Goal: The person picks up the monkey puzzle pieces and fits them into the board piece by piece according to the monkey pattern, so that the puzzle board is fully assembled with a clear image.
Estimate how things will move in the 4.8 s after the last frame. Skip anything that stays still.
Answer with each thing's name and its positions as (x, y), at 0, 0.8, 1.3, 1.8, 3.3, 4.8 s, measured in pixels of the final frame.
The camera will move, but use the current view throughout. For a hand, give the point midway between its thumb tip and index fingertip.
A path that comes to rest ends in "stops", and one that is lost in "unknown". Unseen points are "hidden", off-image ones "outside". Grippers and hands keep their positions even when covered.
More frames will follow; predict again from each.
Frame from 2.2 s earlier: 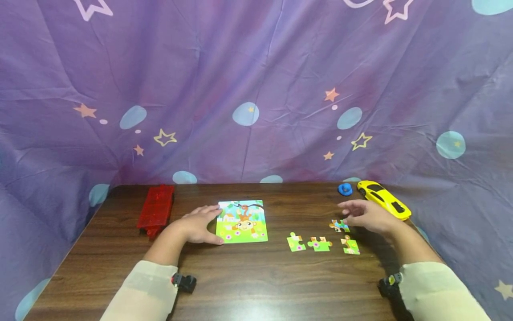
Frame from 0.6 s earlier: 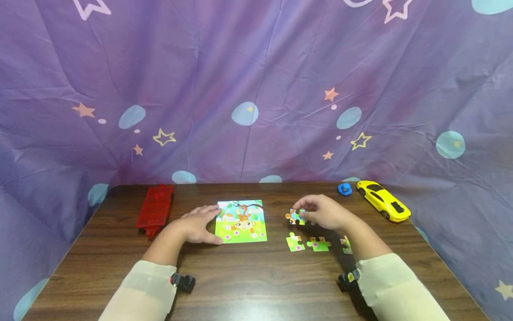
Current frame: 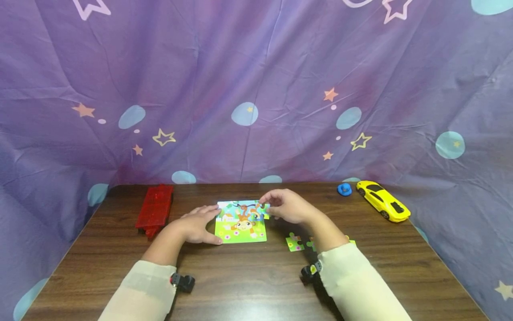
right hand: (270, 206) (265, 217) (262, 219) (262, 219) (261, 220) (287, 220)

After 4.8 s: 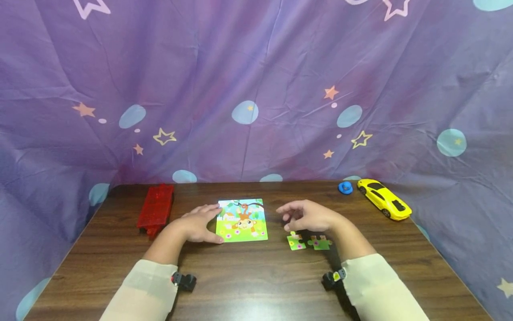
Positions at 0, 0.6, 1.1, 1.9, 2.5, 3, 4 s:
green corner puzzle piece with pink flower: (297, 242) (297, 242) (296, 242) (287, 232) (252, 224) (231, 228) (226, 231)
right hand: (288, 219) (302, 230) (304, 238) (294, 224) (260, 216) (241, 219) (237, 227)

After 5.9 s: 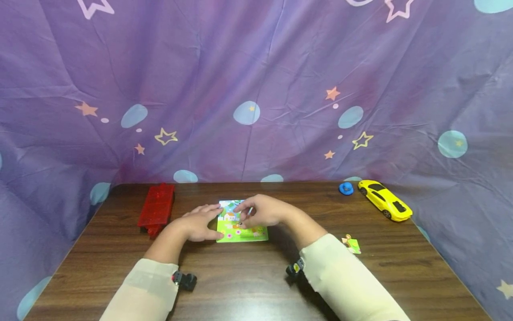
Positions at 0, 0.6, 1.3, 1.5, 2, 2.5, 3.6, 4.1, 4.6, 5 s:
green edge puzzle piece with orange top: (322, 243) (322, 243) (322, 243) (321, 244) (320, 242) (314, 236) (257, 223) (243, 219) (241, 228) (241, 230)
right hand: (247, 218) (304, 217) (329, 234) (328, 237) (329, 240) (323, 232) (269, 217) (254, 213) (250, 224) (252, 230)

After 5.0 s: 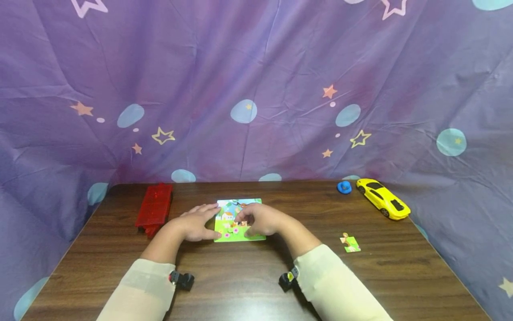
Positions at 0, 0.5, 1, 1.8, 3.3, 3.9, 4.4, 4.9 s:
green corner puzzle piece with orange tab: (350, 243) (350, 243) (350, 243) hidden (350, 243) (350, 241) (336, 235) (297, 223)
right hand: (250, 229) (250, 229) (249, 230) (280, 217) (354, 239) (354, 239) (340, 227) (304, 215)

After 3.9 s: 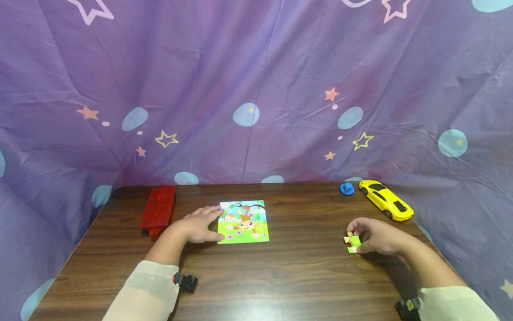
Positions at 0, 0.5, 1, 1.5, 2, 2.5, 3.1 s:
green corner puzzle piece with orange tab: (354, 243) (339, 236) (300, 225) (272, 221) (257, 222) (258, 228) (258, 231)
right hand: (357, 241) (342, 228) (307, 217) (280, 213) (268, 214) (267, 221) (268, 228)

